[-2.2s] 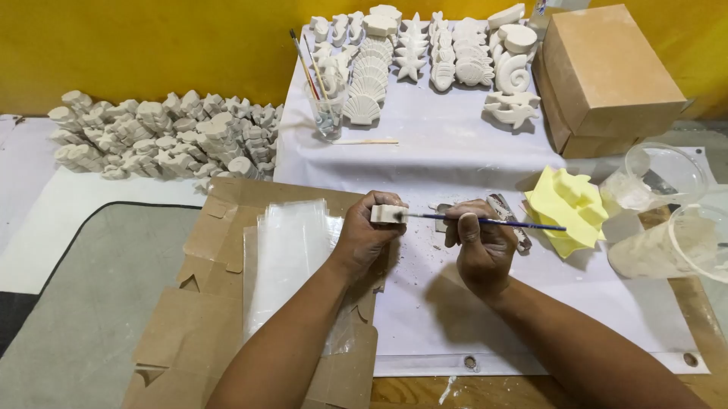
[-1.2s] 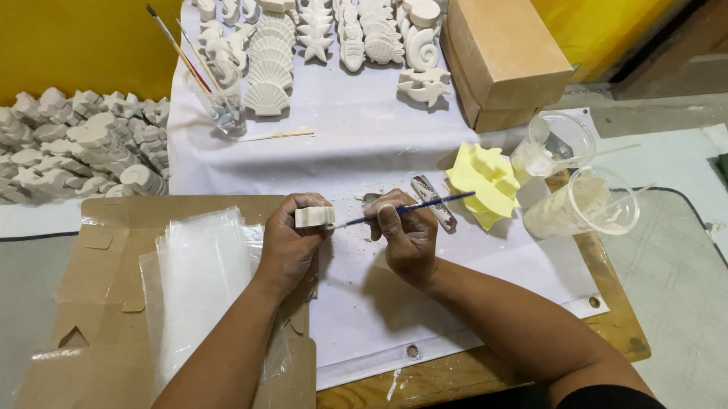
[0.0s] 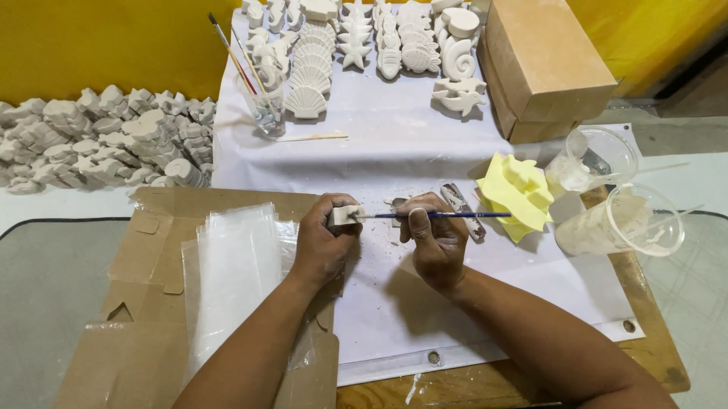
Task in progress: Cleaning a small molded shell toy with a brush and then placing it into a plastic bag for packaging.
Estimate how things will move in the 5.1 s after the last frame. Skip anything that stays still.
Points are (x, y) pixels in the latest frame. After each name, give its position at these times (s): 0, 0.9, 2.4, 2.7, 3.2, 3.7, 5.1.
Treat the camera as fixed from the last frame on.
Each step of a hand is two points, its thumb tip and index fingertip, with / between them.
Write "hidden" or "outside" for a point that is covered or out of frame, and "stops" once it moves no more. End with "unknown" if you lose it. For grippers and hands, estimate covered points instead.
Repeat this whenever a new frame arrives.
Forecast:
blue-handled paintbrush: (432, 215) (429, 217) (414, 235) (409, 240) (427, 226) (409, 242) (420, 225)
right hand: (420, 210)/(399, 215) (415, 215)/(394, 220) (399, 233)/(381, 234) (391, 238)/(376, 234) (411, 224)/(395, 218) (392, 241)/(377, 239) (407, 224)/(385, 228)

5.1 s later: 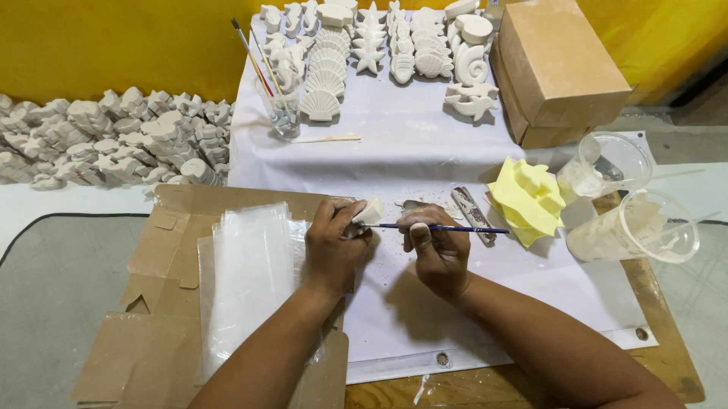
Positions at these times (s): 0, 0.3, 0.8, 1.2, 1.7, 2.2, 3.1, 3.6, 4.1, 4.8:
white molded scallop shell: (365, 216) (364, 217) (361, 216) (360, 215) (360, 214) (367, 216) (351, 202) (352, 205) (350, 206) (356, 208)
blue-handled paintbrush: (433, 227) (430, 230) (439, 224) (437, 233) (449, 204) (414, 214) (437, 220) (427, 222) (434, 227) (426, 231)
left hand: (364, 229)/(363, 204) (365, 228)/(363, 205) (361, 227)/(360, 204) (360, 224)/(358, 203) (357, 219)/(359, 201) (373, 217)/(343, 177) (321, 194)/(360, 182) (324, 196)/(359, 182) (324, 194)/(359, 183) (330, 195)/(367, 186)
right hand: (421, 226)/(399, 229) (416, 229)/(395, 232) (425, 222)/(405, 223) (420, 230)/(400, 232) (437, 196)/(421, 189) (389, 213)/(394, 196) (430, 216)/(410, 199) (415, 216)/(398, 215) (420, 216)/(402, 213) (407, 226)/(393, 220)

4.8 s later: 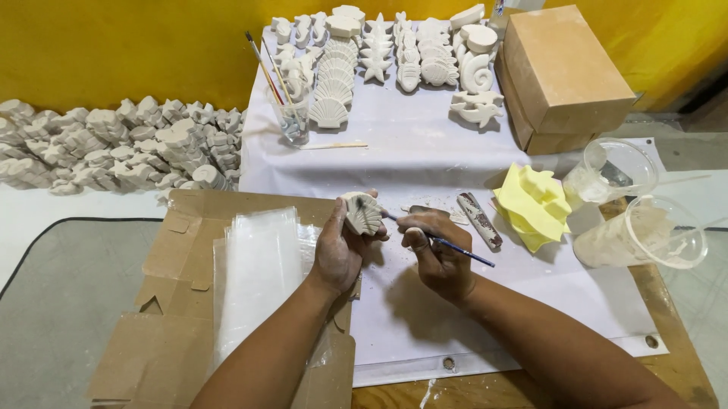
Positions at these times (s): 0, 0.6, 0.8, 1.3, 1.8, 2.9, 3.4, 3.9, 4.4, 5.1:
left hand: (338, 200)/(374, 192) (345, 201)/(379, 196) (347, 204)/(382, 199) (350, 203)/(382, 205) (351, 201)/(386, 205) (350, 200)/(386, 205) (350, 202)/(385, 209) (347, 200)/(384, 204) (344, 197)/(379, 199) (341, 198)/(376, 197)
right hand: (413, 230)/(399, 225) (419, 222)/(409, 218) (418, 232)/(402, 229) (419, 229)/(406, 225) (410, 241)/(403, 234) (412, 235)/(403, 230) (427, 227)/(414, 220) (409, 240)/(401, 236) (419, 225)/(411, 223) (415, 229)/(407, 227)

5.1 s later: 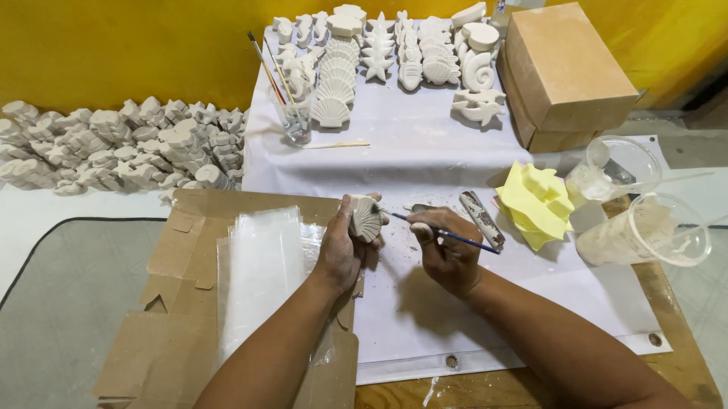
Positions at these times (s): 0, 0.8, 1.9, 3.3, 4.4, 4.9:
blue-handled paintbrush: (436, 229) (436, 232) (432, 236) (424, 236) stops
right hand: (418, 226)/(410, 225) (415, 226)/(408, 226) (413, 232)/(403, 233) (403, 229)/(397, 233) (401, 236)/(396, 238) (402, 235)/(398, 240)

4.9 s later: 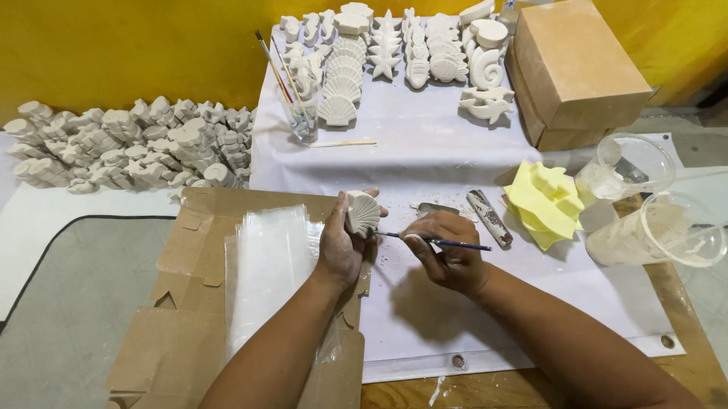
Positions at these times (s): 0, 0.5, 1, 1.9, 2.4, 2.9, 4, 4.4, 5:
white molded scallop shell: (361, 212) (362, 213) (362, 213) (354, 208) (354, 201) (347, 196) (371, 208) (374, 210) (377, 212)
blue-handled paintbrush: (428, 240) (435, 239) (426, 250) (453, 198) (422, 215) stops
gray sandpaper piece: (437, 211) (437, 211) (437, 211) (437, 211) (437, 211) (434, 213) (435, 195) (428, 197) (428, 201)
left hand: (340, 194)/(375, 189) (339, 193)/(377, 190) (340, 194)/(376, 191) (326, 192)/(366, 184) (323, 191)/(359, 179) (320, 191)/(349, 178) (364, 214)/(368, 179) (373, 221)/(375, 182) (380, 227)/(381, 185)
right hand: (407, 234)/(403, 240) (415, 234)/(409, 242) (403, 244)/(398, 247) (447, 195)/(434, 218) (467, 185)/(466, 159) (440, 207)/(435, 192) (433, 195)/(420, 189) (415, 205)/(420, 205) (409, 202)/(417, 204)

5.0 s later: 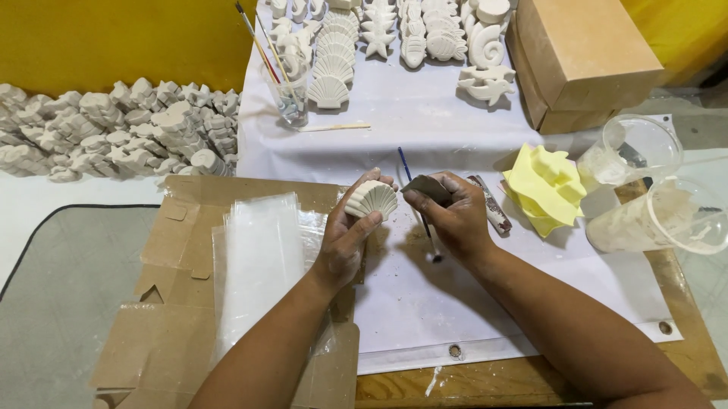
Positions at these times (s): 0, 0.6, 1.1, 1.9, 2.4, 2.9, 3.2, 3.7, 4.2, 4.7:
gray sandpaper piece: (425, 190) (423, 195) (422, 200) (426, 198) (425, 201) (426, 198) (429, 197) (426, 198) (422, 206) (423, 205)
right hand: (404, 189)/(413, 191) (405, 195)/(412, 199) (405, 200)/(411, 204) (401, 202)/(409, 202) (400, 204)/(408, 203) (401, 201)/(411, 203) (404, 196)/(414, 199) (400, 200)/(409, 201) (398, 207)/(408, 206) (399, 206)/(410, 205)

